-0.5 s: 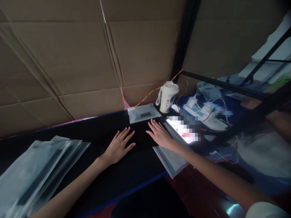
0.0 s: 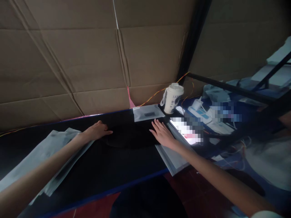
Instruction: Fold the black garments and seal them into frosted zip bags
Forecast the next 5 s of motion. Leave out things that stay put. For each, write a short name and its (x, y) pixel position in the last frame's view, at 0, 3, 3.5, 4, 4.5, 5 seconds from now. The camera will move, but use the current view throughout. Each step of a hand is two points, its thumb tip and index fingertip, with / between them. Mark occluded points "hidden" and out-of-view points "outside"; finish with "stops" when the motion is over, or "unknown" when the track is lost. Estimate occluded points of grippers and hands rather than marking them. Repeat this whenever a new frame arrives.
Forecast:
black garment: (134, 134) (125, 141) (135, 132) (150, 134) (155, 134) (155, 134)
left hand: (113, 132)/(108, 132) (100, 139)/(95, 139) (132, 112)/(130, 111) (151, 135)/(151, 130) (151, 142)/(153, 132) (151, 141)/(153, 132)
right hand: (151, 131)/(152, 122) (142, 132)/(139, 129) (143, 123)/(140, 129) (154, 128)/(154, 129) (164, 130)/(167, 132) (161, 128)/(163, 130)

